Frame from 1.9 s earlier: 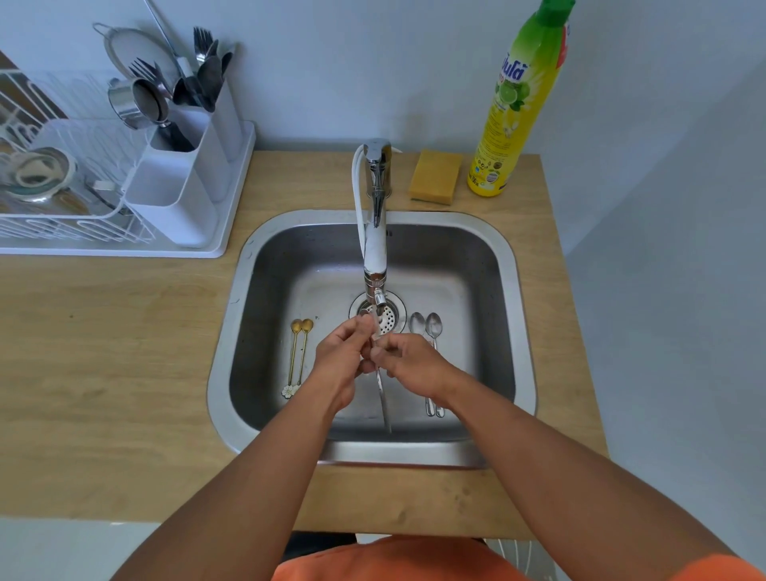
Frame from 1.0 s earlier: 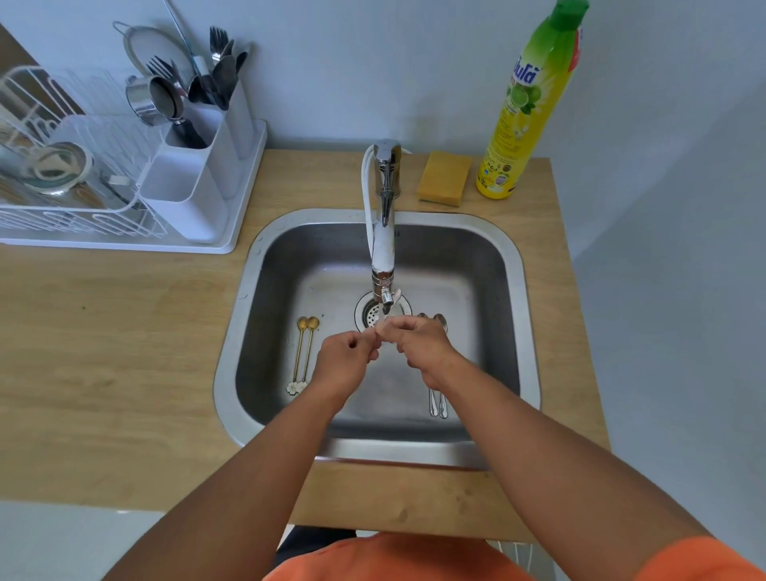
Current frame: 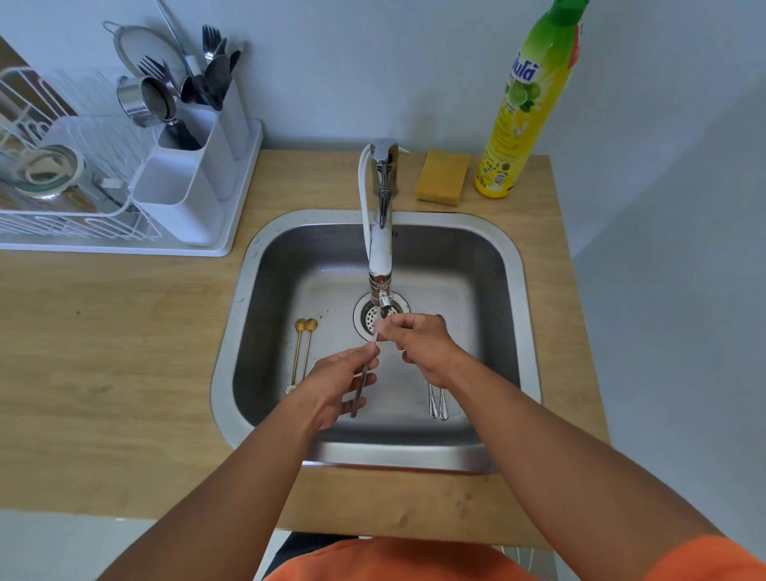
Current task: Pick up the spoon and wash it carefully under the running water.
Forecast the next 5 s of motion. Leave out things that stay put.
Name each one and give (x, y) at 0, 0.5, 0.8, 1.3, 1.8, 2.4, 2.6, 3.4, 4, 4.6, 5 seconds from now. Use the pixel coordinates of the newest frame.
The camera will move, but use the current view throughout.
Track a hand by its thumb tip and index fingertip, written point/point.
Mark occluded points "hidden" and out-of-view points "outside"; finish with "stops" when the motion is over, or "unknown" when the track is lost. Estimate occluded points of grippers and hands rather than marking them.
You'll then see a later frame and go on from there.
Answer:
thin silver stirring spoon: (372, 353) (385, 346) (380, 348) (410, 331) (447, 362) stops
gold spoon with flower end: (306, 356) (306, 356) (306, 356) (306, 356) (306, 356) (305, 355) (307, 353) (357, 368) (401, 369) stops
left hand: (376, 345)/(379, 357) (384, 343)/(392, 355) (375, 359)/(390, 371) (381, 370)/(394, 379) (318, 350)/(318, 356) (305, 357)/(300, 357) (307, 351)/(299, 358) (357, 362)/(351, 376) (384, 343)/(384, 354) (381, 336)/(383, 333) (376, 321)/(383, 332)
right hand: (375, 321)/(378, 324) (393, 317)/(393, 319) (383, 321)/(385, 323) (410, 316)/(411, 321) (457, 346)/(451, 349) (456, 353)/(456, 357) (447, 346)/(453, 349) (391, 345)/(391, 352) (390, 343)/(396, 356) (390, 342)/(392, 354) (387, 343)/(387, 353)

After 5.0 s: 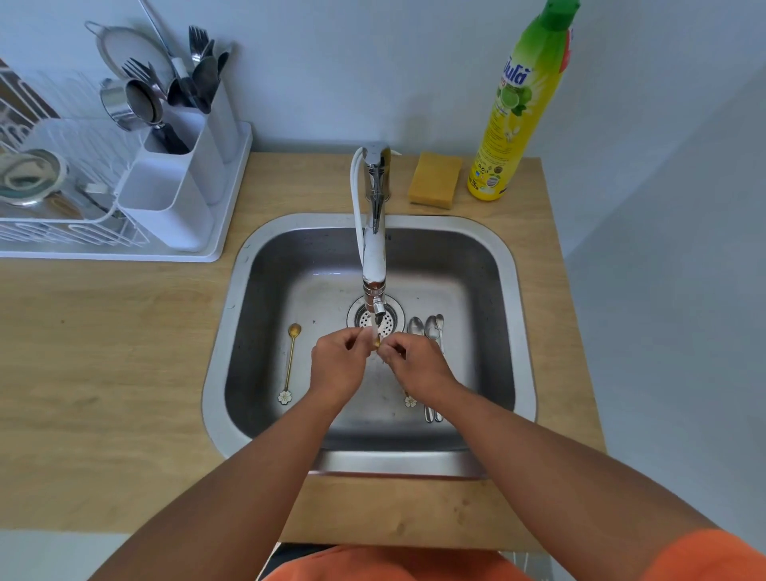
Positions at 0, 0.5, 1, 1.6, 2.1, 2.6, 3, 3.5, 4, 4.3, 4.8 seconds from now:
gold spoon with flower end: (394, 371) (390, 371) (396, 379) (401, 370) (406, 365) (402, 367) (397, 368) (398, 372) (384, 356) (368, 358) (380, 352)
left hand: (370, 326)/(378, 337) (374, 325)/(378, 344) (382, 334)/(390, 338) (377, 331)/(385, 332) (371, 328)/(379, 326) (365, 329)/(375, 331) (384, 335)/(377, 323) (371, 326)/(379, 336) (380, 359)/(389, 366) (367, 339)/(376, 356) (384, 356)/(389, 362)
right hand: (381, 347)/(381, 358) (379, 350)/(381, 362) (388, 354)/(385, 367) (386, 349)/(387, 368) (387, 340)/(391, 358) (385, 342)/(384, 360) (384, 348)/(387, 364) (386, 352)/(385, 362) (376, 334)/(375, 336) (369, 334)/(367, 342) (376, 326)/(374, 331)

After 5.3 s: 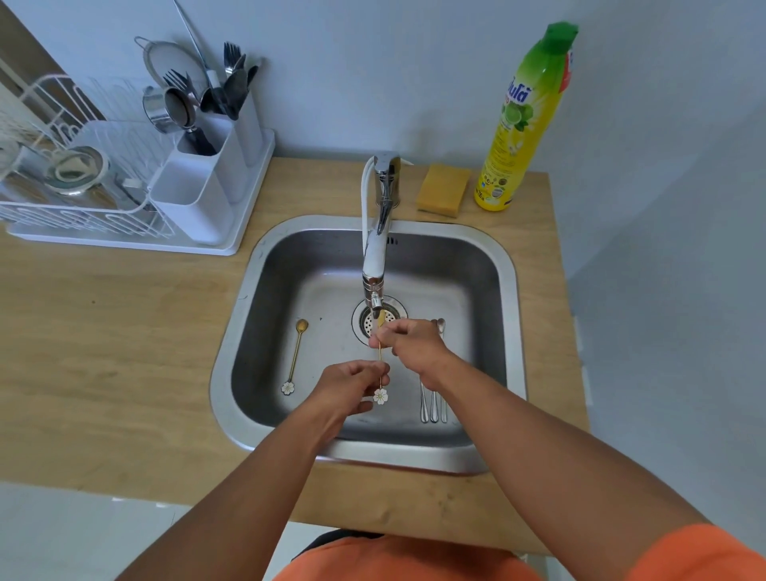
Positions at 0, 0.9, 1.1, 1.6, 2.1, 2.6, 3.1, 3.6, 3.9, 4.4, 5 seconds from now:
gold spoon with flower end: (381, 357) (378, 363) (401, 360) (448, 367) stops
gold spoon with flower end: (294, 357) (294, 357) (294, 357) (295, 356) (304, 361) (327, 361) (384, 359) (389, 368) (401, 370) (409, 364) (406, 366)
left hand: (384, 363)/(388, 370) (387, 370)/(380, 377) (393, 366)/(383, 375) (293, 351)/(289, 356) (297, 364)/(295, 372) (326, 359)/(321, 375) (379, 350)/(382, 371) (369, 336)/(374, 341) (384, 339)/(383, 335) (377, 340)/(377, 342) (372, 335)/(380, 333)
right hand: (379, 332)/(373, 340) (383, 349)/(380, 358) (409, 342)/(404, 353) (458, 364)/(450, 364) (459, 358)/(453, 357) (451, 353)/(454, 354) (382, 337)/(382, 351) (379, 347)/(378, 355) (386, 352)/(389, 360) (389, 346)/(389, 352) (388, 349)/(393, 360)

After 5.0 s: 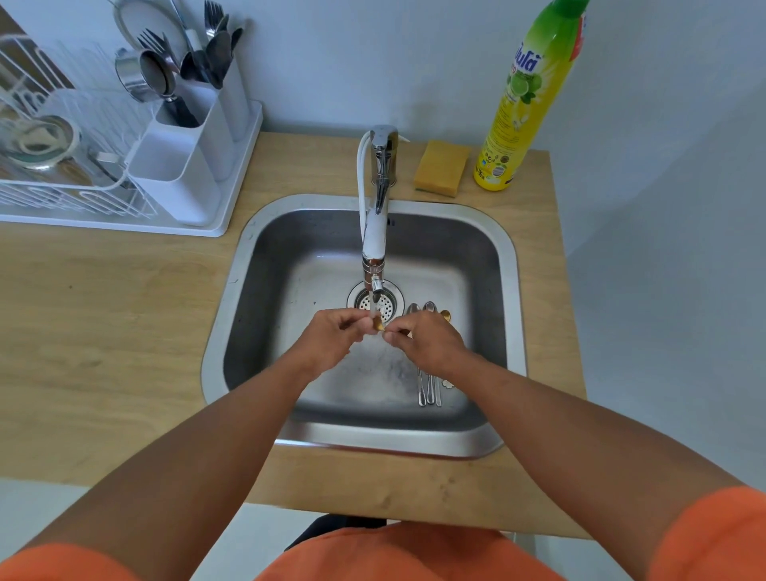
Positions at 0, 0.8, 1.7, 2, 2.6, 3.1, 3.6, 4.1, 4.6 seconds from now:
gold spoon with flower end: (405, 350) (387, 350) (381, 353) (378, 354) (375, 355) (369, 341) (365, 344) (369, 324) (376, 313)
left hand: (370, 319)/(378, 317) (375, 308)/(376, 301) (366, 307)/(378, 303) (376, 303)/(373, 306) (377, 304)/(376, 313) (367, 317)/(371, 332) (367, 332)/(376, 344) (366, 336)/(367, 348) (373, 330)/(375, 340)
right hand: (386, 334)/(391, 344) (378, 331)/(376, 344) (375, 331)/(369, 339) (373, 328)/(368, 339) (375, 330)/(367, 338) (374, 316)/(368, 320) (369, 319)/(363, 329) (370, 306)/(368, 310) (378, 305)/(376, 307)

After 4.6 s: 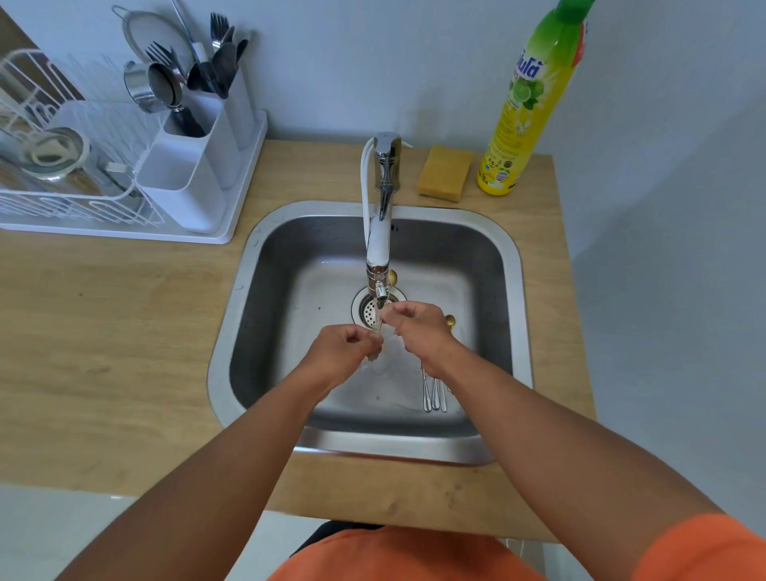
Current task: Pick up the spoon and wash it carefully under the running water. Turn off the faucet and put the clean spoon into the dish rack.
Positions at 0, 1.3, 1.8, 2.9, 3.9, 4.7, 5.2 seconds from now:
gold spoon with flower end: (381, 319) (455, 352) stops
left hand: (378, 336)/(380, 346) (371, 377)/(358, 383) (350, 376)/(337, 382) (359, 130)/(358, 123) (324, 229)/(328, 218) (413, 345)/(404, 360) (415, 354)/(401, 358)
right hand: (382, 310)/(381, 313) (462, 350)/(459, 352) (464, 349)/(459, 348) (426, 364)/(435, 369) (437, 362)/(438, 369) stops

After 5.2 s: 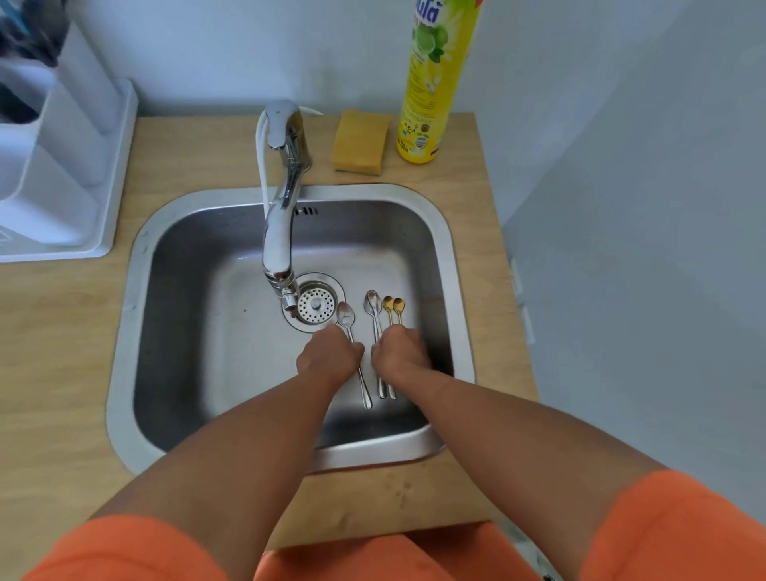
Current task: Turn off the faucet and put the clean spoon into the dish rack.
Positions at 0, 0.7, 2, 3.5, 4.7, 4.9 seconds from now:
long silver spoon: (357, 356) (310, 363) outside outside outside hidden
long silver spoon: (377, 345) (371, 350) (142, 293) (39, 180) (10, 177) hidden
left hand: (355, 345)/(342, 351) (305, 346)/(303, 361) outside (56, 290)/(58, 293) (354, 337)/(349, 342) (368, 334)/(359, 340)
right hand: (379, 346)/(382, 351) (361, 349)/(375, 350) (154, 312)/(145, 308) (40, 190)/(43, 201) (392, 319)/(393, 320) (394, 328)/(394, 324)

